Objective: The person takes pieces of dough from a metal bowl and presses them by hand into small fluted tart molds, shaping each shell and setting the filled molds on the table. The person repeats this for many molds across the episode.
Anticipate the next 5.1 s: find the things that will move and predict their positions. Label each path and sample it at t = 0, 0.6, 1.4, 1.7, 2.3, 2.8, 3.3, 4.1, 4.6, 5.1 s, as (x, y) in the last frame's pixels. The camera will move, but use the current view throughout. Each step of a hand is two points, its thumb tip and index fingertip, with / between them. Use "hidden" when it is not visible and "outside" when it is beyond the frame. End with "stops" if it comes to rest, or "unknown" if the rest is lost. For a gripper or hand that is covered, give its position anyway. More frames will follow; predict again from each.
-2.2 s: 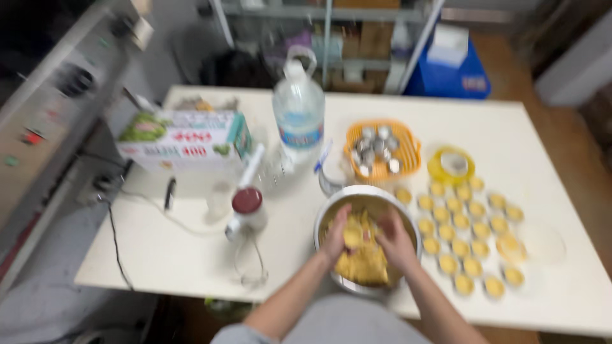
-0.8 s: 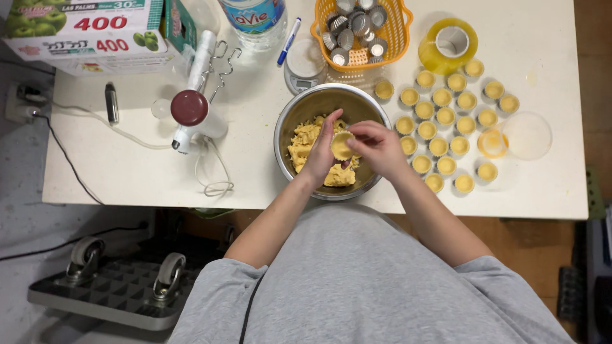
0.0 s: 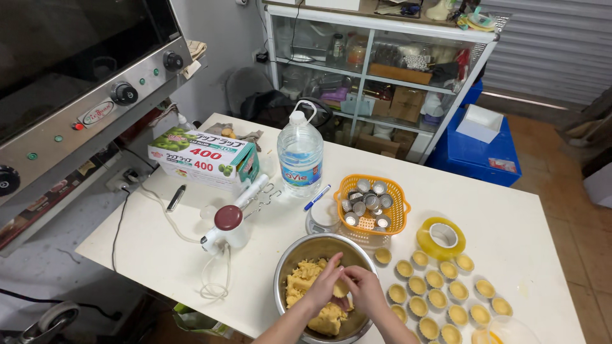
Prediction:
dough-lined fluted tart mold: (340, 287) (336, 285) (341, 289) (345, 293) (349, 293) (351, 295) (355, 305) (402, 252) (392, 244) (392, 244)
left hand: (338, 268)/(340, 256) (334, 263)/(335, 251) (329, 267)/(343, 261) (333, 268)/(348, 263) (338, 269)/(351, 266) (337, 268)/(355, 269) (335, 274)/(358, 285) (354, 322)/outside (325, 340)/outside (221, 256)/(262, 259)
right hand: (341, 276)/(339, 274) (335, 269)/(333, 267) (352, 283)/(348, 275) (348, 294)/(344, 278) (349, 296)/(346, 278) (372, 285)/(364, 278) (346, 333)/(347, 292) (390, 264)/(405, 250) (395, 283)/(403, 271) (308, 311)/(329, 302)

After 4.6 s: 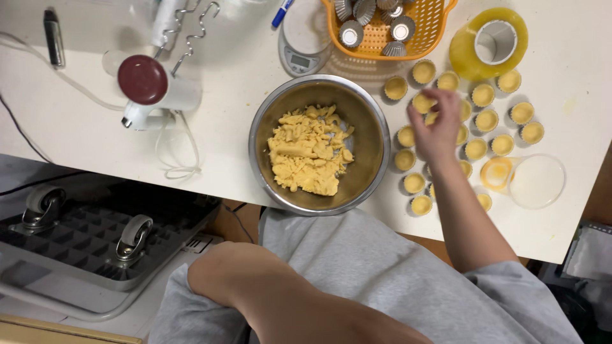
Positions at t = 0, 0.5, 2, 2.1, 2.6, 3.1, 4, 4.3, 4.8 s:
piece of yellow dough: hidden (321, 152) (324, 149) (325, 147) (327, 139) (327, 133) (288, 135) (285, 133) (308, 161)
left hand: outside (127, 171)/(205, 150) (323, 118)/(343, 121) (309, 102)/(342, 125) (310, 124)/(337, 108) (327, 111)/(336, 89) (283, 108)/(303, 45) (272, 85)/(310, 44) (280, 138)/(322, 55)
right hand: (407, 111)/(422, 93) (300, 151)/(323, 136) (317, 157)/(331, 122) (304, 150)/(311, 126) (365, 142)/(340, 123) (366, 103)/(362, 70) (298, 130)/(326, 68) (289, 129)/(322, 67) (379, 155)/(345, 44)

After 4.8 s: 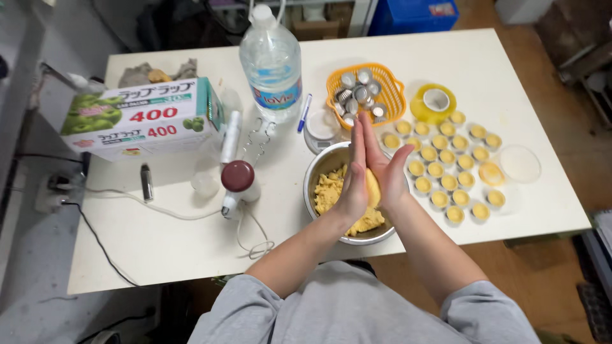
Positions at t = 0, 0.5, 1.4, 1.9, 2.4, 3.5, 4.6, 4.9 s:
fluted metal tart mold: (379, 113) (379, 113) (379, 113) (379, 113) (371, 117) (390, 192) hidden hidden
piece of yellow dough: (371, 188) (394, 213) (380, 184) (363, 189) (354, 188) (371, 193) (337, 184) (327, 184)
left hand: (355, 172)/(355, 128) (395, 198)/(384, 146) (366, 158)/(371, 155) (360, 185)/(358, 180) (351, 183)/(349, 180) (377, 188)/(365, 178) (339, 188)/(327, 172) (325, 189)/(325, 177)
right hand: (420, 155)/(364, 120) (426, 190)/(382, 151) (384, 181)/(375, 180) (377, 169)/(369, 171) (370, 116)/(369, 111) (376, 191)/(367, 187) (346, 190)/(340, 173) (332, 191)/(328, 169)

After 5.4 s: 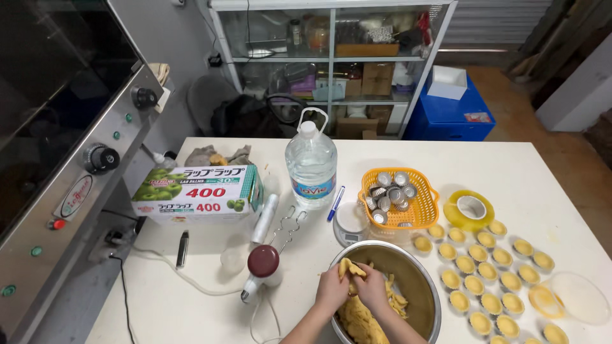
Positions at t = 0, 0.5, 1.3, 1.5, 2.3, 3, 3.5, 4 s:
piece of yellow dough: (351, 269) (357, 277) (375, 300) (378, 303) (390, 306) (380, 291) (380, 300) (376, 294)
left hand: (348, 271)/(350, 270) (351, 280)/(352, 273) (373, 304)/(374, 291) (379, 303)/(376, 292) (380, 297)/(378, 292) (383, 288)/(376, 279) (381, 297)/(374, 285) (370, 290)/(368, 296)
right hand: (351, 269)/(349, 257) (361, 274)/(354, 269) (380, 312)/(385, 319) (377, 311)/(380, 316) (389, 312)/(397, 294) (382, 295)/(375, 297) (384, 306)/(376, 296) (373, 288)/(371, 286)

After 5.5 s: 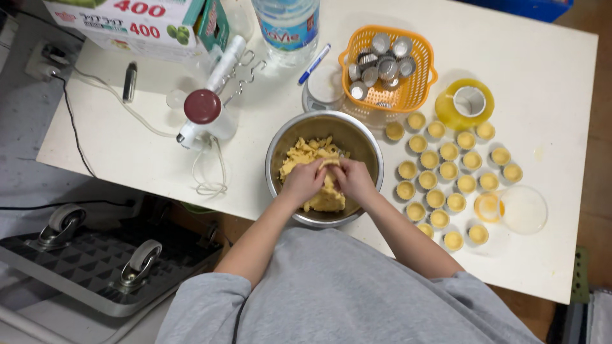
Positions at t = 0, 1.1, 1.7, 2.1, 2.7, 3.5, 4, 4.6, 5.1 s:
left hand: (327, 170)/(329, 162) (322, 162)/(321, 156) (321, 166)/(321, 159) (319, 166)/(318, 158) (322, 167)/(322, 161) (317, 160)/(318, 163) (320, 164)/(316, 161) (325, 165)/(324, 161) (319, 162)/(320, 161)
right hand: (331, 165)/(328, 168) (330, 164)/(325, 167) (328, 168)/(322, 167) (328, 166)/(324, 163) (328, 168)/(323, 164) (324, 171)/(323, 180) (333, 172)/(333, 165) stops

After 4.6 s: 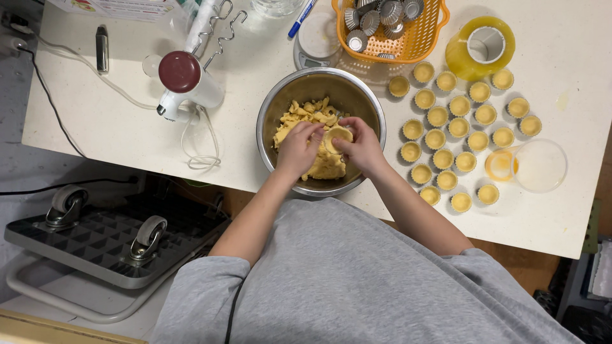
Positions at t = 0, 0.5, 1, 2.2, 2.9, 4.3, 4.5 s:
fluted metal tart mold: (338, 140) (336, 136) (335, 140) (327, 134) stops
piece of yellow dough: (338, 139) (336, 135) (335, 139) (327, 133) stops
left hand: (324, 128)/(323, 124) (318, 126)/(319, 124) (320, 120)/(318, 138) (325, 137)/(322, 126) (323, 137)/(319, 124) (322, 134)/(315, 121) (322, 131)/(315, 118)
right hand: (333, 139)/(334, 127) (335, 136)/(331, 124) (335, 133)/(329, 132) (329, 132)/(328, 137) (326, 133)/(325, 142) (324, 133)/(319, 122) (328, 130)/(320, 127)

